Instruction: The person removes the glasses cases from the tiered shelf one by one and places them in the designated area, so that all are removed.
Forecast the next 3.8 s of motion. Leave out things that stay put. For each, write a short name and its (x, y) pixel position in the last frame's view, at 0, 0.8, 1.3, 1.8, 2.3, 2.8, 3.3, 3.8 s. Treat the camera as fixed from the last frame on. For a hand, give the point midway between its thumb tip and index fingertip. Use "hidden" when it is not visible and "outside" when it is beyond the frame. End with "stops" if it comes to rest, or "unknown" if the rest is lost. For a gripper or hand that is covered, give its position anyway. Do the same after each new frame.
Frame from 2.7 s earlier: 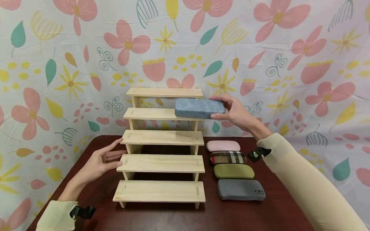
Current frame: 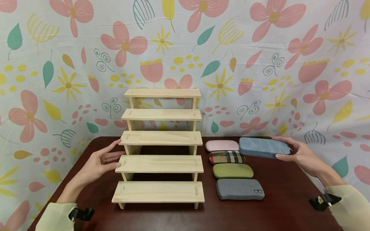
light blue glasses case: (264, 148) (275, 159) (275, 163) stops
right hand: (280, 145) (288, 156) (289, 160) (289, 162) stops

